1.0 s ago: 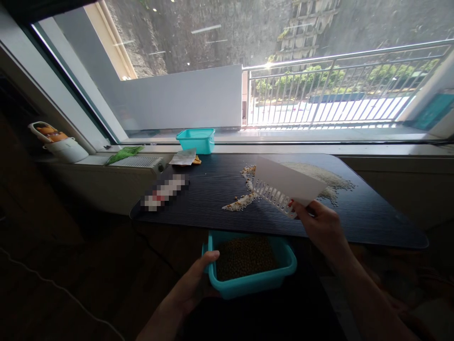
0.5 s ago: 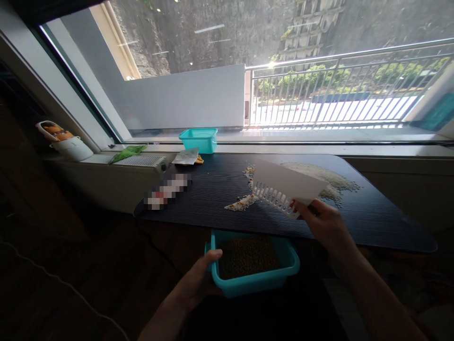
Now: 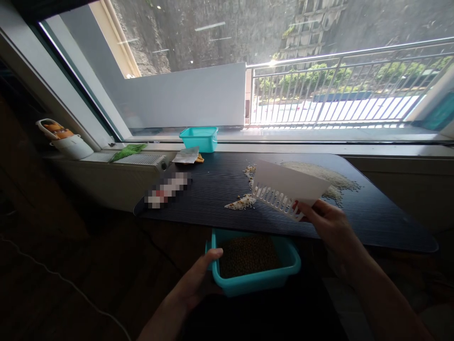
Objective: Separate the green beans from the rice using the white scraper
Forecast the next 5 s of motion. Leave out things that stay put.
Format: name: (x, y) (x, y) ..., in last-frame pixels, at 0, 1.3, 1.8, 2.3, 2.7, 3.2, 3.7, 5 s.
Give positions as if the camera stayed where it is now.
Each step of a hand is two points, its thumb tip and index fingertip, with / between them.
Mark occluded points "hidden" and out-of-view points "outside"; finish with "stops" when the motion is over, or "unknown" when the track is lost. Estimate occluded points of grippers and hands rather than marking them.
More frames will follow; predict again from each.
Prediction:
white slotted scraper: (285, 188) (273, 207) (281, 199) (269, 207) (282, 202) (275, 195) (271, 199) (237, 191)
teal plastic tub of green beans: (253, 261) (251, 261) (251, 261) (247, 258) (245, 258) (246, 258) (247, 259) (191, 250)
left hand: (220, 247)/(228, 249) (218, 247)/(227, 249) (219, 247)/(228, 248) (215, 247)/(224, 247) (213, 246)/(222, 248) (214, 245)/(223, 247) (215, 245)/(223, 247) (161, 247)/(173, 250)
right hand: (297, 202)/(292, 201) (286, 220)/(280, 215) (292, 215)/(288, 213) (280, 224)/(275, 219) (291, 220)/(288, 218) (284, 212)/(281, 212) (280, 212)/(277, 210) (244, 208)/(245, 207)

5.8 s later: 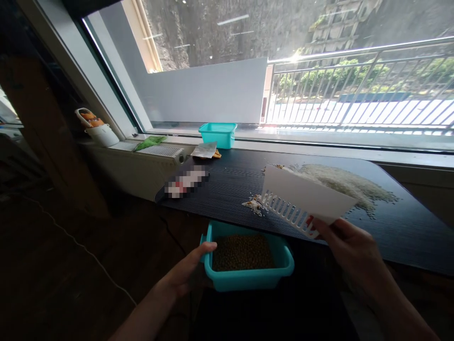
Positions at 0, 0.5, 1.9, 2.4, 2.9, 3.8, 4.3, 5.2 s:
white slotted scraper: (302, 200) (294, 203) (284, 206) (316, 201) (284, 192) (295, 193) (282, 196) (271, 195)
teal plastic tub of green beans: (247, 257) (255, 258) (248, 253) (235, 249) (205, 241) (233, 254) (262, 261) (246, 251)
left hand: (215, 241)/(225, 246) (222, 241)/(232, 245) (216, 240)/(226, 243) (204, 236)/(215, 242) (174, 234)/(187, 238) (201, 244)/(213, 250) (229, 244)/(237, 248) (213, 240)/(223, 244)
right hand: (310, 219)/(309, 221) (306, 221)/(304, 219) (290, 228)/(287, 224) (319, 222)/(316, 220) (285, 216)/(285, 213) (301, 216)/(297, 213) (291, 215)/(288, 213) (278, 216)/(275, 213)

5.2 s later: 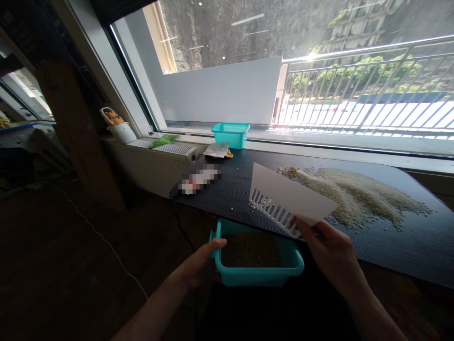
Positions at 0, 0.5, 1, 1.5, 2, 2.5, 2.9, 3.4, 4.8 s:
white slotted scraper: (287, 199) (246, 213) (286, 206) (259, 221) (295, 206) (347, 199) (328, 194) (322, 193) hidden
teal plastic tub of green beans: (257, 254) (235, 249) (246, 254) (246, 255) (254, 258) (268, 264) (280, 270) (282, 270) (266, 258)
left hand: (225, 240)/(234, 245) (206, 237)/(216, 242) (214, 241)/(223, 246) (216, 241)/(225, 245) (223, 243)/(230, 248) (237, 243)/(243, 247) (246, 245)/(253, 252) (246, 245)/(253, 250) (234, 239)/(244, 246)
right hand: (293, 221)/(290, 217) (263, 226)/(257, 223) (298, 226)/(294, 220) (277, 238)/(270, 230) (299, 227)/(295, 223) (356, 221)/(350, 220) (338, 214)/(333, 213) (334, 214)/(329, 212) unknown

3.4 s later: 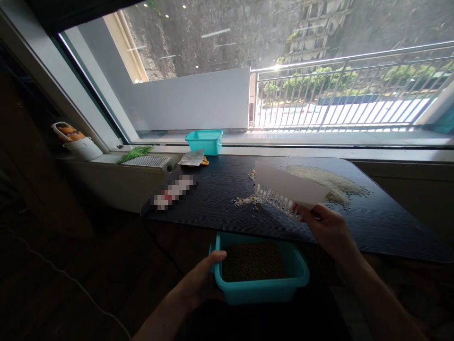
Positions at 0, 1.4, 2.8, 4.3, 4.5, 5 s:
white slotted scraper: (286, 189) hidden (296, 196) (236, 190) (203, 201) (252, 185)
teal plastic tub of green beans: (260, 268) (244, 260) (246, 263) (221, 256) (202, 254) (218, 256)
left hand: (224, 250)/(234, 254) (212, 247)/(224, 251) (215, 248)/(225, 252) (189, 245)/(202, 252) (170, 246)/(183, 250) (185, 248)/(199, 251)

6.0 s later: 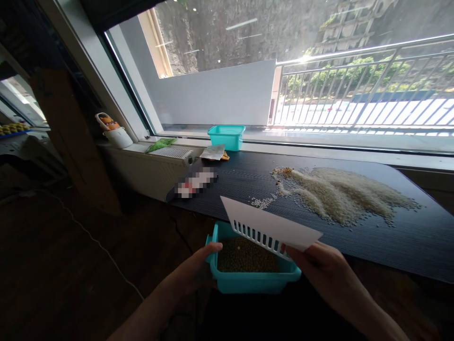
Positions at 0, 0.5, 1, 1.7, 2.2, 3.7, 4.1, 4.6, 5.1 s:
white slotted scraper: (268, 228) (289, 197) (328, 190) (297, 194) (288, 220) (292, 184) (292, 191) (278, 228) (269, 194)
teal plastic tub of green beans: (253, 260) (250, 258) (270, 267) (267, 263) (257, 260) (262, 263) (261, 258) (261, 262) (259, 264)
left hand: (221, 243)/(231, 247) (219, 243)/(227, 248) (238, 241)/(244, 247) (235, 241)/(243, 247) (228, 241)/(236, 247) (225, 243)/(230, 245) (230, 240)/(237, 244) (229, 244)/(239, 251) (235, 245)/(241, 246)
right hand: (285, 244)/(277, 239) (295, 219)/(289, 218) (335, 210)/(329, 212) (311, 214)/(304, 210) (313, 237)/(302, 234) (304, 199)/(302, 202) (307, 205)/(304, 209) (298, 241)/(288, 235) (283, 214)/(275, 213)

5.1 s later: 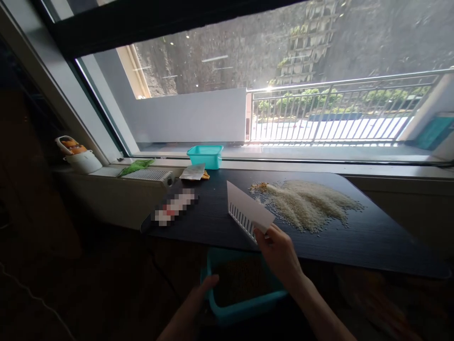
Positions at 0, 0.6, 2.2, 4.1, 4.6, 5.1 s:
white slotted scraper: (247, 211) (290, 194) hidden (256, 207) (258, 209) (294, 209)
teal plastic tub of green beans: (245, 286) (246, 285) hidden hidden hidden (279, 296)
right hand: (260, 230)/(254, 229) (298, 209)/(294, 211) unknown

